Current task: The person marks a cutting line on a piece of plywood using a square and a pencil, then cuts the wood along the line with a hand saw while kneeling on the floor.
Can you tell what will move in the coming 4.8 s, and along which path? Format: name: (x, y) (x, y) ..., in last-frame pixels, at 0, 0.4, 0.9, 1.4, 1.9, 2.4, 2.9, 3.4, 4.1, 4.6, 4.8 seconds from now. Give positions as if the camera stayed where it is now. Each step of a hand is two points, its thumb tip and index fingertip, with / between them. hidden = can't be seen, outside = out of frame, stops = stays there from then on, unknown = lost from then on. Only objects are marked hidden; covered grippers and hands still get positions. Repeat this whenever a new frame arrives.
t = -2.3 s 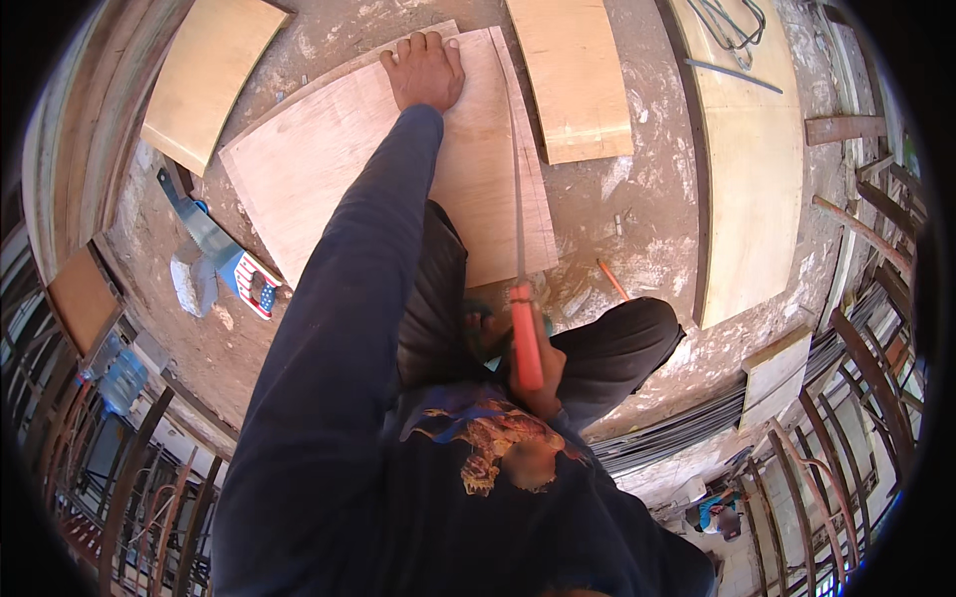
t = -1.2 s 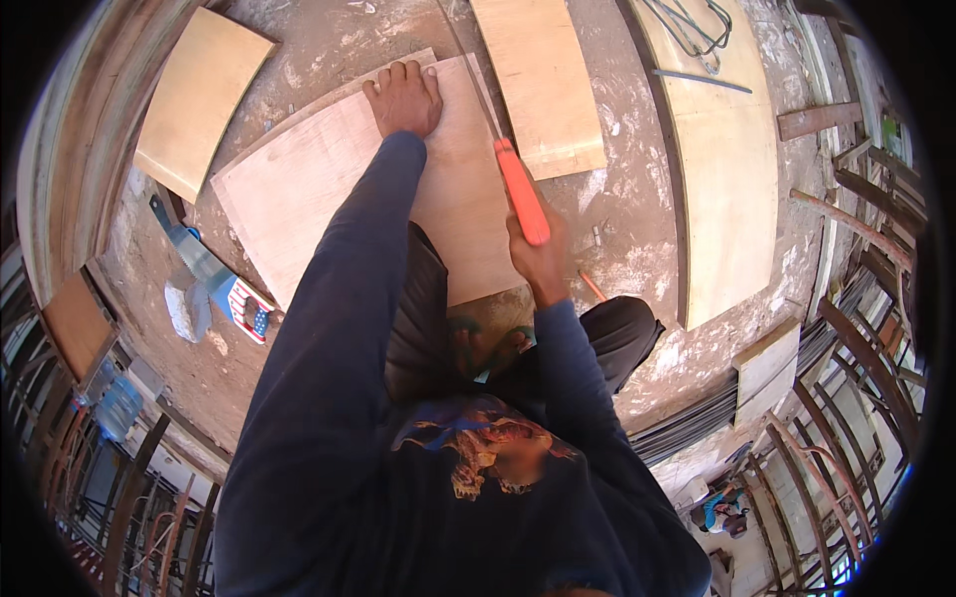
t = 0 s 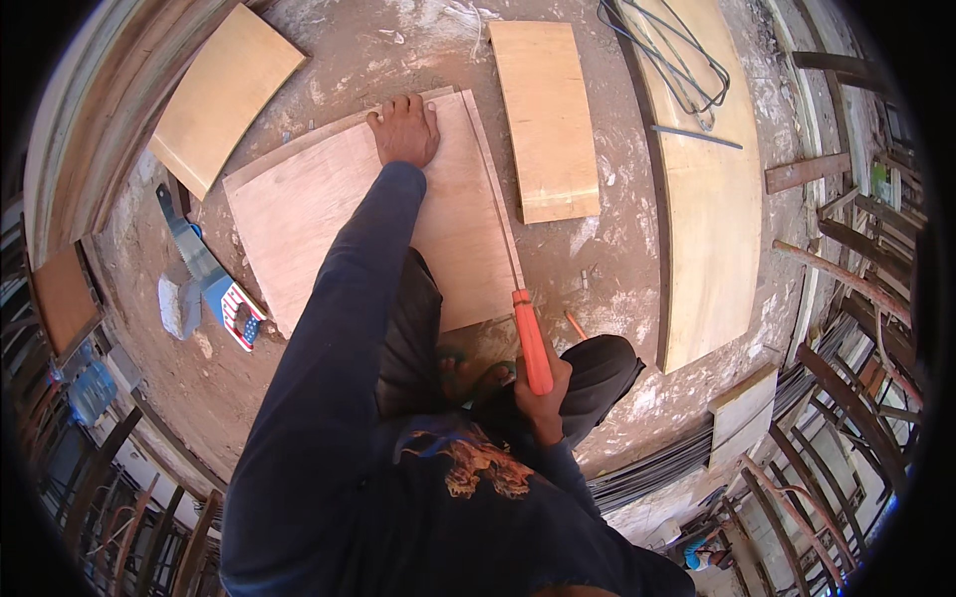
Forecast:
hand saw with orange handle: (515, 269) (502, 231) (521, 281) (528, 284) (515, 212) (512, 151) (513, 144) (516, 307) (514, 251) (516, 286) (506, 148)
wide pinkish plywood panel: (351, 206) (353, 202) (354, 210) (354, 211) (356, 209) (367, 207) (370, 206) (363, 203) (357, 202) (410, 209) (422, 216)
left hand: (429, 106)/(415, 106) (431, 104)/(419, 102) (441, 106)/(428, 104) (442, 104)/(431, 102) (445, 107)/(433, 104) (461, 106)/(449, 105) (462, 102)/(450, 99) (450, 102)/(439, 97) (435, 104)/(423, 104) (431, 103)/(419, 101) (457, 110)/(446, 108)
right hand: (523, 354)/(534, 308) (516, 308)/(524, 268) (533, 345)/(542, 303) (542, 355)/(548, 323) (528, 288)/(534, 270) (524, 222)/(529, 206) (525, 223)/(530, 207) (498, 376)/(514, 341) (521, 325)/(528, 300) (523, 348)/(535, 308) (517, 226)/(525, 189)

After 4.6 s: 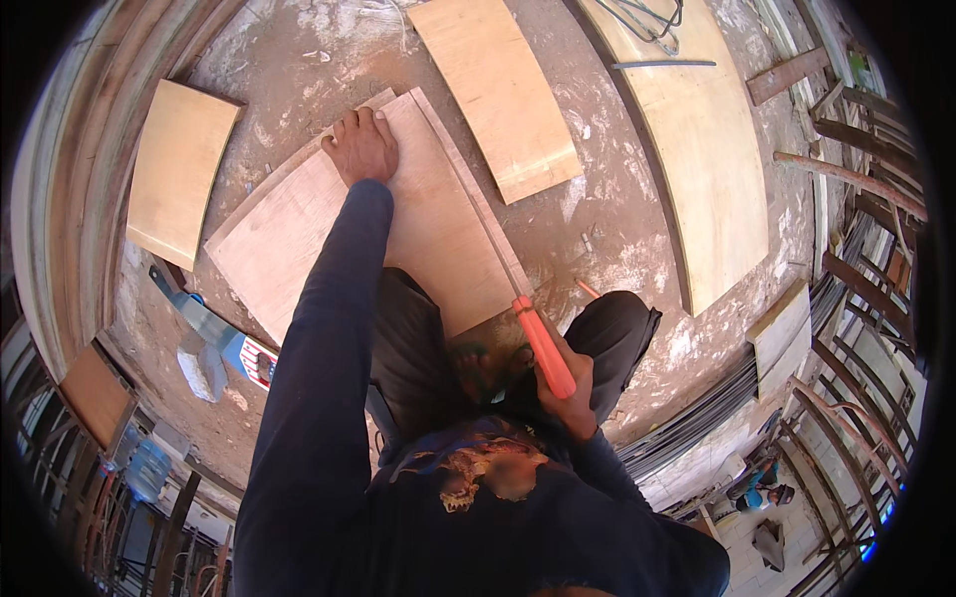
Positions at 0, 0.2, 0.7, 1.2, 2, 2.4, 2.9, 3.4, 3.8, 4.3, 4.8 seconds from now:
hand saw with orange handle: (511, 281) (466, 140) (456, 154) (466, 176) (476, 148) (471, 140) (469, 139) (487, 198) (476, 164) (528, 293) (535, 326)
wide pinkish plywood panel: (391, 224) (406, 228) (392, 234) (394, 230) (352, 220) (347, 227) (348, 233) (338, 235) (343, 233) (351, 218) (401, 218)
left hand: (381, 114)/(371, 114) (410, 112)/(400, 112) (389, 116)/(378, 115) (392, 114)/(382, 113) (406, 104)/(398, 106) (406, 109)/(398, 111) (408, 112)/(399, 113) (396, 120)/(387, 120) (406, 116)/(396, 116) (396, 106)/(386, 105) (436, 116)/(391, 88)
right hand: (533, 341)/(534, 300) (499, 217)/(498, 176) (473, 252)/(483, 191) (495, 263)/(496, 206) (508, 226)/(509, 197) (505, 226)/(504, 199) (495, 212)/(499, 194) (517, 283)/(520, 256) (505, 238)/(505, 225) (546, 370)/(552, 334) (554, 405)/(562, 366)

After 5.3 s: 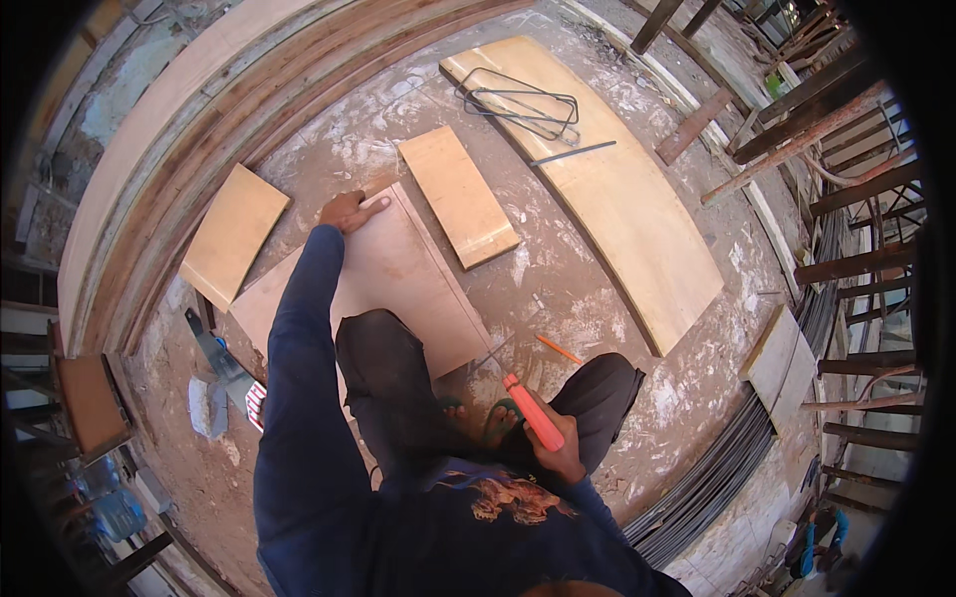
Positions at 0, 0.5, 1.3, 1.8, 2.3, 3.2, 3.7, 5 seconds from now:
hand saw with orange handle: (497, 361) (535, 377) (492, 331) (525, 304) (404, 201) (426, 276) (418, 274) (432, 275)
wide pinkish plywood panel: (361, 284) (315, 320) (316, 278) (317, 266) (316, 262) (310, 244) (325, 259) (271, 278)
left hand: (390, 203)/(363, 203) (347, 231)/(297, 234) (359, 181)/(309, 171) (345, 154)/(311, 150) (333, 152)/(304, 163) (313, 129)/(302, 148) (299, 128)/(289, 143) (312, 132)/(309, 148)
right hand: (528, 428)/(529, 390) (591, 448)/(590, 413) (535, 411)/(536, 372) (569, 405)/(570, 367) (452, 284)/(449, 248) (468, 358)/(467, 307) (452, 359)/(456, 296) (479, 354)/(470, 307)

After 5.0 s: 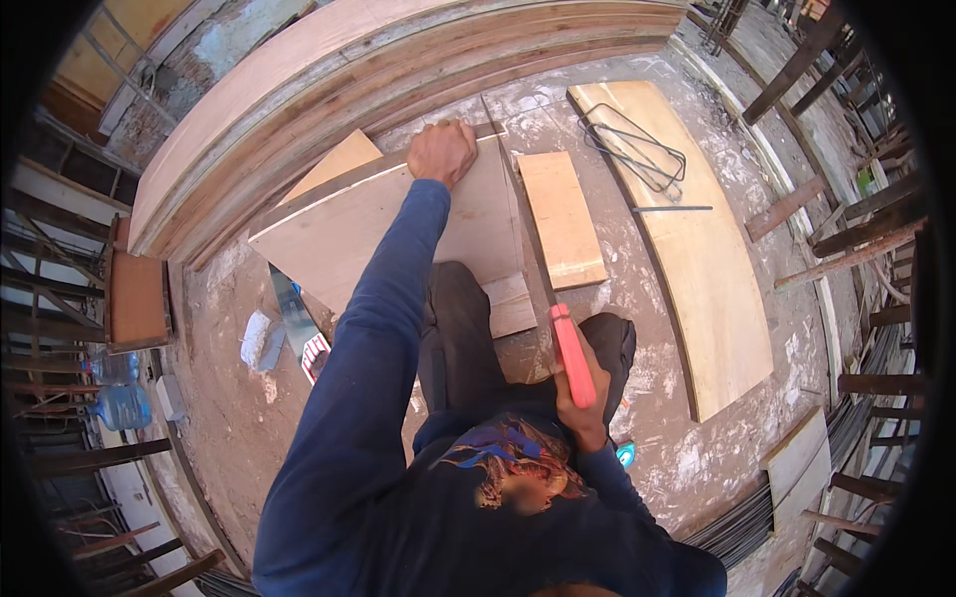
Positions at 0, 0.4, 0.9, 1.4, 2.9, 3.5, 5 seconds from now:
hand saw with orange handle: (548, 284) (540, 259) (548, 290) (545, 273) (523, 164) (518, 185) (534, 276)
wide pinkish plywood panel: (388, 239) (384, 239) (389, 234) (394, 223) (398, 220) (386, 234) (434, 222)
right hand: (565, 365)/(573, 322) (557, 339)/(565, 303) (564, 370)/(574, 330) (564, 355)/(570, 318) (545, 246)/(550, 213) (540, 263)/(544, 230) (554, 354)/(558, 316)

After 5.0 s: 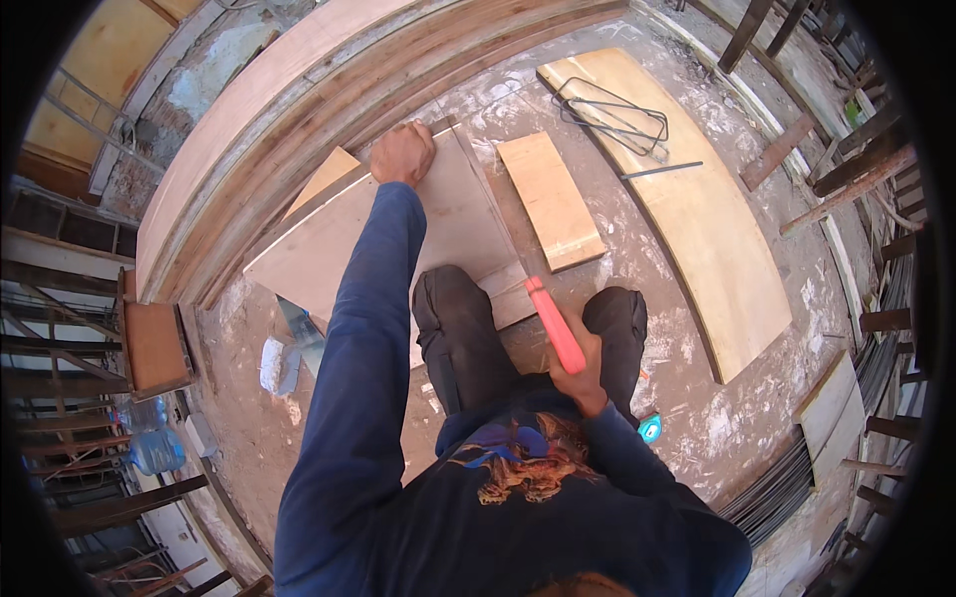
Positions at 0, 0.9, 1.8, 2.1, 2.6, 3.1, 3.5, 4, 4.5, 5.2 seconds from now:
hand saw with orange handle: (521, 263) (492, 199) (478, 156) (498, 202) (489, 168) (477, 142) (497, 196) (483, 172) (497, 234) (502, 212)
right hand: (554, 337)/(551, 299) (533, 278)/(533, 239) (520, 242)/(519, 209) (533, 272)/(532, 237) (529, 246)/(525, 210) (519, 229)/(516, 191) (533, 263)/(529, 221) (525, 249)/(520, 209) (540, 308)/(538, 267) (535, 292)/(533, 250)

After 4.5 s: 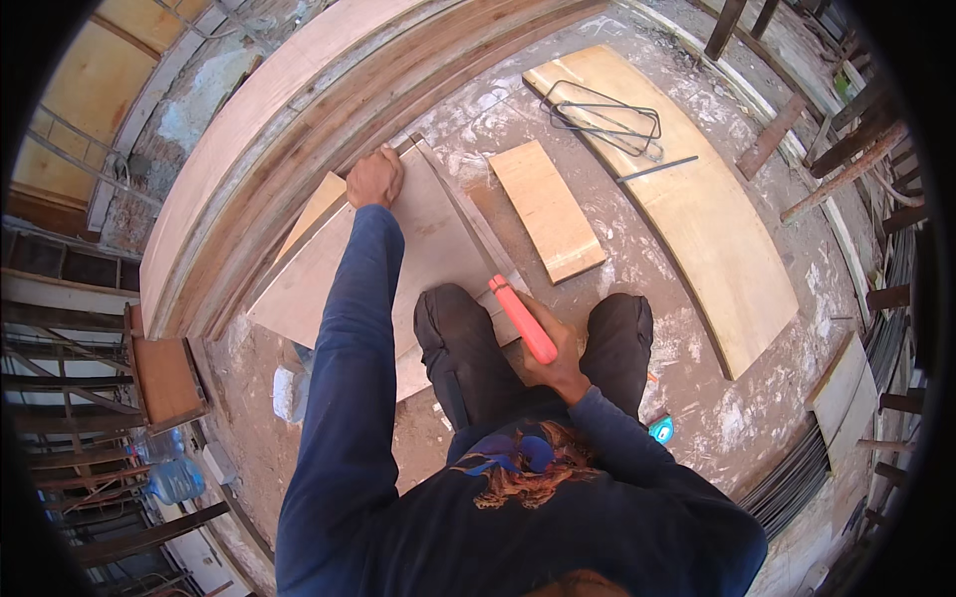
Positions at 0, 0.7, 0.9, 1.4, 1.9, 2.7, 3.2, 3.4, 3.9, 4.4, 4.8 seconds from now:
hand saw with orange handle: (485, 260) (488, 237) (507, 263) (482, 219) (476, 198) (522, 293) (515, 278) (469, 188) (470, 187) (473, 196) (466, 187)
left hand: (392, 145)/(387, 164) (406, 143)/(393, 159) (420, 155)/(393, 154) (437, 154)/(396, 157) (439, 151)/(398, 150) (429, 152)/(390, 151) (433, 149)/(395, 150) (440, 146)/(402, 147) stops
right hand: (536, 331)/(530, 290) (529, 315)/(524, 274) (542, 339)/(539, 299) (528, 299)/(524, 262) (519, 279)/(512, 243) (557, 347)/(549, 309) (550, 330)/(545, 298) (514, 262)/(512, 236) (512, 260)/(507, 232) (516, 269)/(511, 243) (516, 264)/(512, 235)

